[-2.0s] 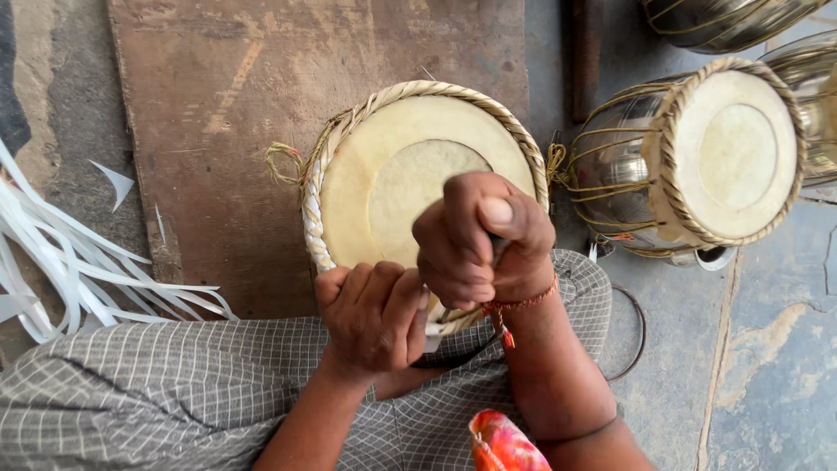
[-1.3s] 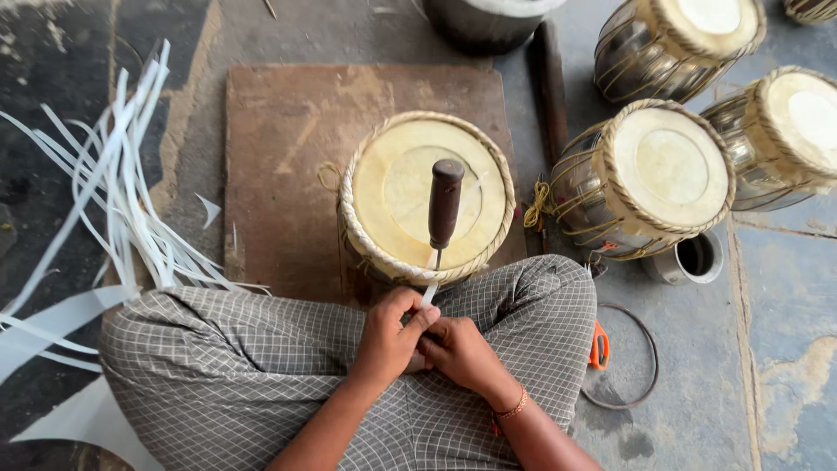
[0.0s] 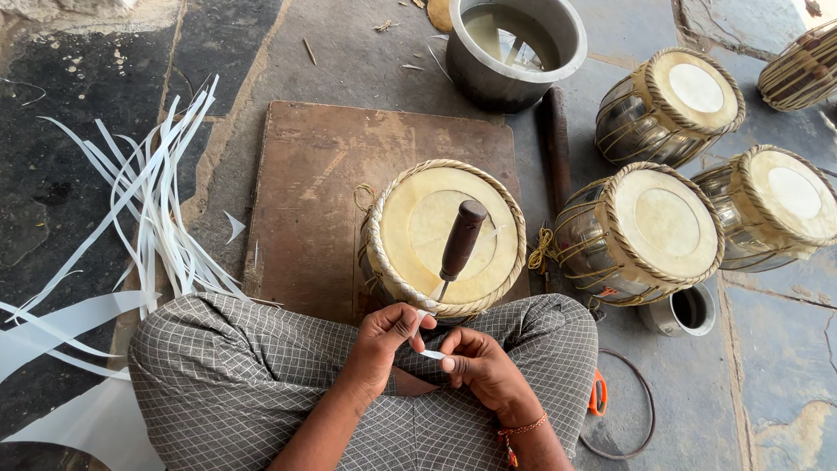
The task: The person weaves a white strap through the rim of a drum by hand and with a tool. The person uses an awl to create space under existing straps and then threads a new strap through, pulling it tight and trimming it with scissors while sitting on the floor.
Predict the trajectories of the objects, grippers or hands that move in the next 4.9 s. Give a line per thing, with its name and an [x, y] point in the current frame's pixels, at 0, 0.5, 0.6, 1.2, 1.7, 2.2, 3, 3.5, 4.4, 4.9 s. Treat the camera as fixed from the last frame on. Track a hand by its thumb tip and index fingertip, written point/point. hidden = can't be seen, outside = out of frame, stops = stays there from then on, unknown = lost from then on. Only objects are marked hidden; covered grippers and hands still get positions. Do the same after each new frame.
white weaving strap: [422, 334] [430, 341] [430, 341] [433, 335] [433, 327] [421, 339] [425, 339] [433, 338] [431, 332] [435, 314]
left hand: [415, 312]/[428, 322] [441, 349]/[437, 337] [439, 351]/[436, 340] [420, 357]/[426, 353] [407, 326]/[409, 322] [404, 328]/[405, 322] [405, 327]/[406, 324] [420, 328]/[420, 326] [422, 320]/[419, 318] [416, 308]/[426, 297]
right hand: [445, 358]/[445, 354] [438, 359]/[441, 352] [441, 357]/[444, 348] [439, 346]/[435, 343] [435, 392]/[417, 356] [430, 415]/[416, 387] [426, 418]/[413, 393] [426, 419]/[414, 394] [450, 215]/[471, 184] [466, 216]/[456, 198]

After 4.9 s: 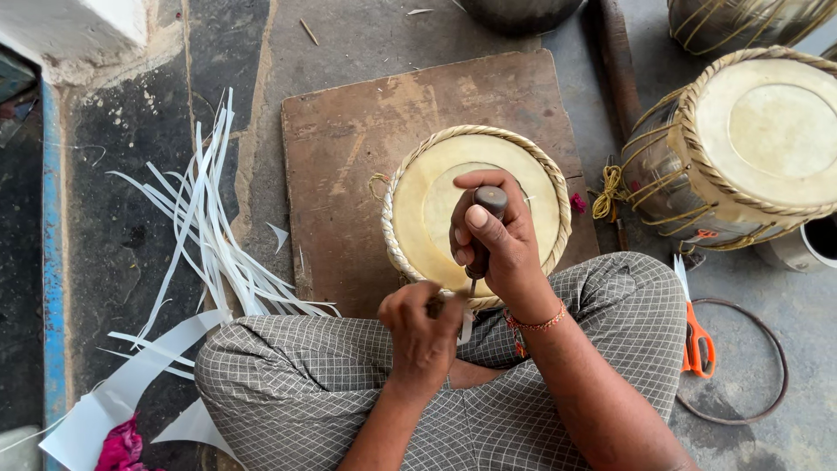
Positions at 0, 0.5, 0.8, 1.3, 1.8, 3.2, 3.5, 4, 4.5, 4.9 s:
tabla drum with partly white woven rim: [476, 216] [471, 202] [473, 221] [475, 220] [477, 219] [498, 207] [499, 205] [496, 213] [493, 232] [480, 244]
wooden-handled awl: [483, 235] [477, 207] [624, 94] [514, 462] stops
white weaving strap: [466, 327] [466, 327] [466, 327] [466, 327] [531, 282] [473, 298] [473, 297] [472, 300] [521, 273] [516, 256]
left hand: [455, 307]/[461, 296] [467, 292]/[492, 277] [466, 305]/[485, 300] [470, 307]/[469, 294] [483, 311]/[475, 297] [398, 168]/[414, 150] [400, 167]/[415, 150] [410, 176]/[413, 154] [402, 226]/[378, 196] [343, 264]/[317, 238]
right hand: [477, 211]/[465, 186] [485, 180]/[457, 153] [647, 57]/[584, 84] [483, 371]/[486, 355] [504, 291]/[511, 279] [472, 321]/[468, 307] [475, 323]/[471, 309] [477, 336]/[472, 315] [533, 259]/[523, 261] [589, 295]/[596, 279]

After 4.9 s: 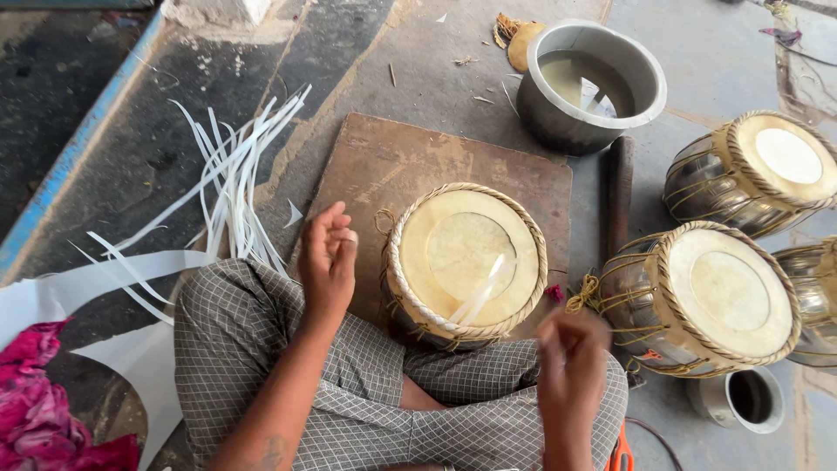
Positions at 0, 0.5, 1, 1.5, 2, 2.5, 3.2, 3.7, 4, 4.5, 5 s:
tabla drum with partly white woven rim: [466, 266] [455, 259] [453, 249] [454, 245] [450, 250] [450, 245] [449, 244] [452, 250] [454, 253] stops
wooden-handled awl: [418, 467] [445, 418] [544, 271] [503, 262] [527, 404] [511, 396] [500, 382] [472, 423] [479, 432] [479, 432] [480, 415]
white weaving strap: [479, 301] [479, 301] [479, 301] [479, 301] [479, 301] [479, 301] [492, 316] [503, 327] [477, 351] [476, 345] [463, 297]
left hand: [351, 231]/[340, 201] [443, 344]/[442, 313] [451, 338]/[444, 311] [457, 335]/[444, 312] [452, 341]/[445, 316] [456, 335]/[449, 313] [456, 334]/[449, 311] [471, 311]/[466, 309] [461, 328]/[462, 326] [491, 386]/[480, 389] [460, 298]/[448, 298]
right hand: [538, 339]/[547, 327] [437, 443]/[434, 405] [567, 253]/[596, 248] [497, 247]/[536, 241] [530, 434]/[521, 389] [514, 429]/[513, 384] [501, 411]/[501, 369] [486, 409]/[479, 386] [481, 368]/[477, 379] [495, 396]/[494, 399] [478, 403]/[500, 364]

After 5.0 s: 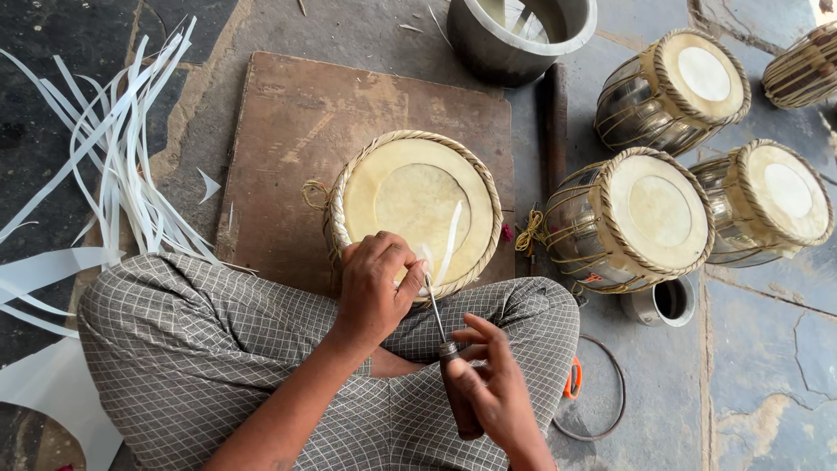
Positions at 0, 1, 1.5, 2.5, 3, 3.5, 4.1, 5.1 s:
tabla drum with partly white woven rim: [415, 216] [416, 212] [419, 212] [422, 205] [421, 201] [423, 205] [410, 201] [404, 189]
wooden-handled awl: [455, 377] [434, 359] [433, 358] [446, 439] [446, 439] [446, 439] [592, 252] [416, 189]
white weaving strap: [425, 262] [429, 264] [433, 265] [418, 276] [426, 300] [438, 329] stops
left hand: [422, 264]/[410, 266] [415, 270]/[408, 273] [422, 275]/[413, 279] [401, 282]/[404, 274] [402, 298]/[408, 264] [409, 291]/[405, 269] [415, 296]/[409, 282] [410, 281]/[401, 274]
right hand: [454, 368]/[469, 324] [420, 362]/[428, 331] [419, 362]/[428, 333] [422, 305]/[423, 323] [461, 308]/[446, 327] [456, 390]/[460, 386] [618, 250]/[627, 212] [396, 185]/[411, 153]

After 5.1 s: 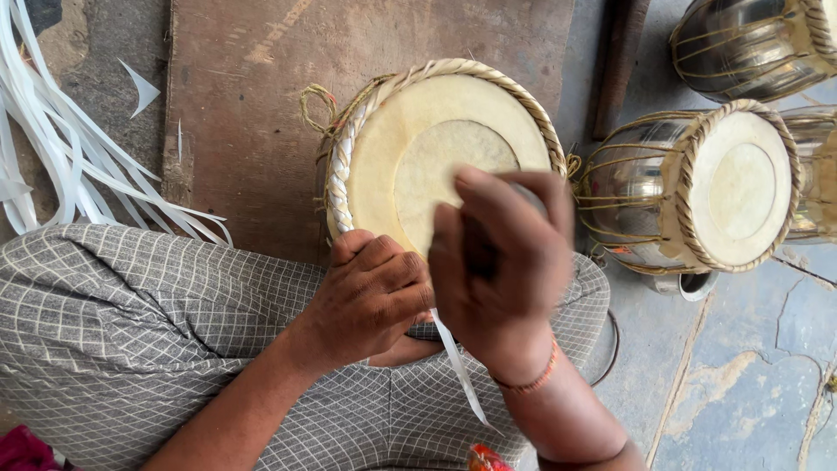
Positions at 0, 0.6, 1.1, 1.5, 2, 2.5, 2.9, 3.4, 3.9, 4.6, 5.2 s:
tabla drum with partly white woven rim: [443, 178] [437, 190] [438, 198] [437, 204] [439, 199] [453, 199] [458, 203] [462, 211] [479, 214] stops
wooden-handled awl: [490, 242] [541, 405] [503, 401] [541, 399] [519, 404] [476, 386] [462, 392] [479, 398] [479, 398] [479, 398] [477, 376]
white weaving strap: [486, 256] [486, 256] [486, 256] [486, 256] [486, 256] [486, 256] [486, 256] [500, 341] [495, 323] [472, 292] [468, 274]
left hand: [440, 310]/[429, 302] [432, 322]/[427, 309] [434, 323]/[431, 312] [433, 328]/[430, 319] [433, 323]/[431, 315] [450, 319]/[449, 308] [453, 322]/[453, 309] [492, 311]/[492, 316] [490, 314]/[502, 311] [489, 316]/[474, 315] [462, 283]/[443, 284]
right hand: [448, 208]/[491, 178] [545, 433]/[549, 394] [498, 424]/[507, 375] [529, 423]/[520, 373] [511, 425]/[514, 373] [467, 404]/[481, 358] [487, 379]/[458, 334] [568, 315]/[517, 321] [507, 341]/[495, 340] [524, 344]/[520, 306] [466, 383]/[463, 328]

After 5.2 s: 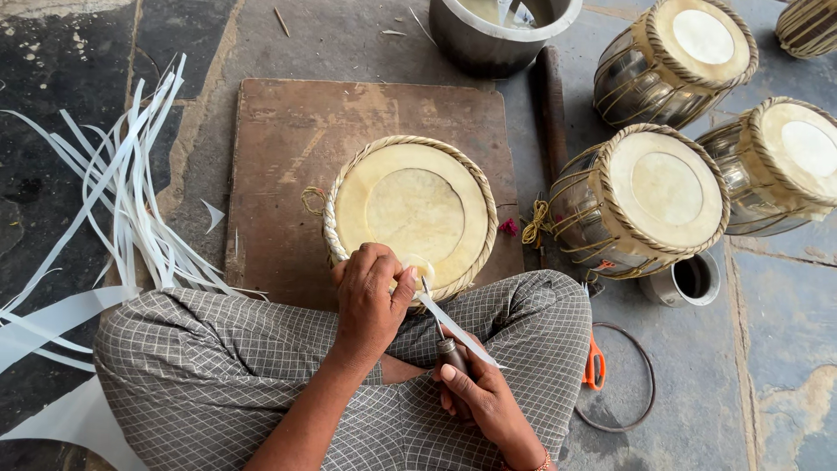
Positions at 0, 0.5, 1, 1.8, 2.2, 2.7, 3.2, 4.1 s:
tabla drum with partly white woven rim: [411, 221] [408, 221] [410, 220] [411, 217] [400, 211] [402, 211] [412, 213] [378, 200]
wooden-handled awl: [451, 356] [453, 363] [450, 384] [429, 440] [429, 440] [429, 440] [429, 440] [433, 254]
white weaving strap: [458, 331] [458, 331] [458, 331] [458, 331] [458, 331] [458, 331] [458, 331] [375, 107]
white weaving strap: [421, 268] [418, 268] [429, 272] [410, 281] [398, 295] [424, 294] [426, 318] [379, 125]
left hand: [415, 272]/[400, 274] [414, 272]/[401, 274] [433, 282]/[422, 280] [403, 289]/[396, 288] [393, 289]/[387, 284] [386, 300]/[392, 284] [397, 297]/[400, 283] [377, 158]/[367, 169]
right hand: [445, 365]/[442, 328] [446, 362]/[440, 330] [450, 348]/[429, 333] [420, 301]/[395, 325] [414, 311]/[408, 336] [437, 294]/[417, 304] [477, 325]/[465, 301] [444, 293]/[456, 249]

